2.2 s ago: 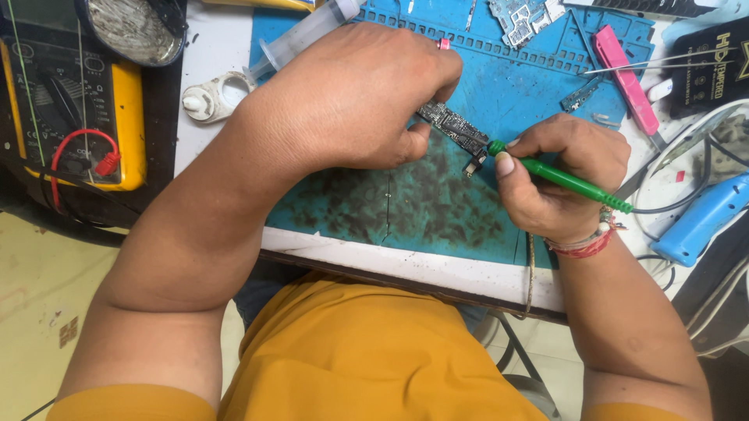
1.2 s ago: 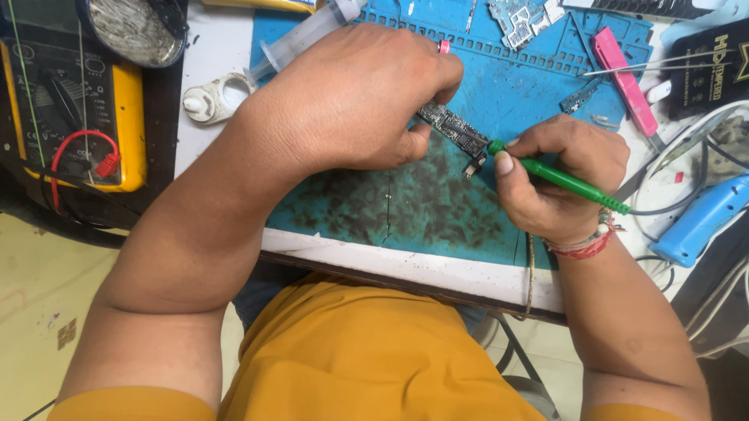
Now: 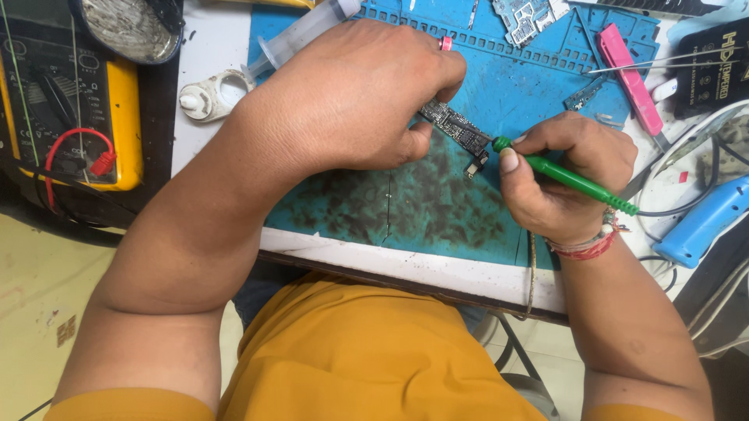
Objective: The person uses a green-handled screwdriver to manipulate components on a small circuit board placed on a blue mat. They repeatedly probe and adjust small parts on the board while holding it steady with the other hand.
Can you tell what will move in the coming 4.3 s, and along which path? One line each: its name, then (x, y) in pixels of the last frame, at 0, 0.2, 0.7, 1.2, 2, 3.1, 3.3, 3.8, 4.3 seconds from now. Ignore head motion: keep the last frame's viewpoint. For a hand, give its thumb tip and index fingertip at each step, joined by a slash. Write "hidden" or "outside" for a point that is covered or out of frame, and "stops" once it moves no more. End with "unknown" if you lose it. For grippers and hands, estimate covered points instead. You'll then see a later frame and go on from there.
green-handled pen-shaped tool with cord: (544, 166) (544, 166) (546, 166) (542, 167) (543, 168) (539, 171) (538, 170) (544, 173) (616, 148)
small narrow circuit board: (448, 122) (448, 122) (449, 121) (448, 122) (449, 120) (448, 121) (447, 121) (447, 121) (455, 94)
left hand: (418, 129)/(427, 95) (418, 129)/(427, 95) (416, 128)/(425, 95) (417, 128)/(426, 95) (417, 129)/(426, 96) (419, 131)/(429, 95) (418, 129)/(428, 95) (420, 132)/(429, 93) (417, 110)/(443, 72)
right hand: (507, 145)/(528, 146) (507, 144)/(528, 147) (509, 143)/(529, 145) (507, 145)/(530, 146) (505, 147)/(528, 147) (502, 151)/(526, 149) (502, 152)/(526, 150) (510, 153)/(530, 151) (598, 124)/(618, 125)

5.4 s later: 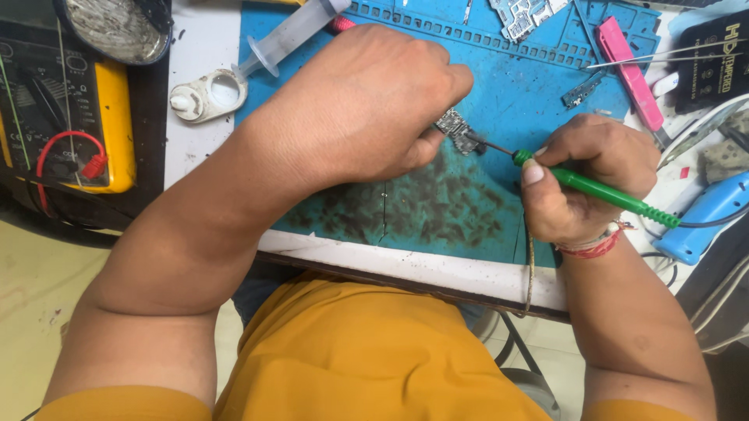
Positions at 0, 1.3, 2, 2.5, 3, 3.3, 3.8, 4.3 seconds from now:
green-handled pen-shaped tool with cord: (571, 179) (551, 169) (553, 169) (555, 169) (557, 167) (558, 167) stops
right hand: (530, 155)/(555, 153) (516, 147)/(542, 146) (517, 147)/(542, 147) (519, 146)/(543, 147) (521, 147)/(543, 146) (522, 145)/(544, 146) stops

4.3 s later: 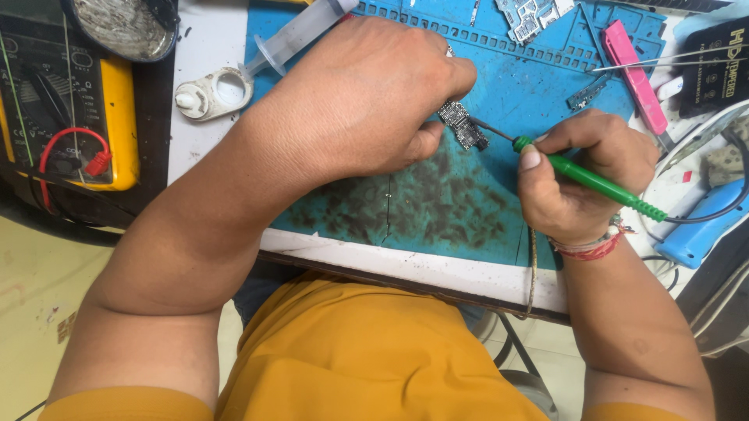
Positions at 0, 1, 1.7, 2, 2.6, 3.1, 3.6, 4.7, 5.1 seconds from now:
green-handled pen-shaped tool with cord: (566, 167) (564, 168) (556, 180) (560, 177) (554, 174) (543, 175) (543, 174) (546, 166) (548, 164)
left hand: (430, 128)/(431, 95) (433, 129)/(432, 97) (426, 130)/(428, 101) (419, 127)/(419, 98) (423, 128)/(418, 102) (422, 124)/(421, 102) (420, 122)/(420, 104) stops
right hand: (529, 142)/(552, 144) (528, 144)/(549, 148) (520, 157)/(543, 154) (521, 152)/(545, 150) (516, 151)/(538, 148) (508, 152)/(532, 149) (509, 150)/(529, 149) (509, 145)/(532, 146) (510, 143)/(531, 143)

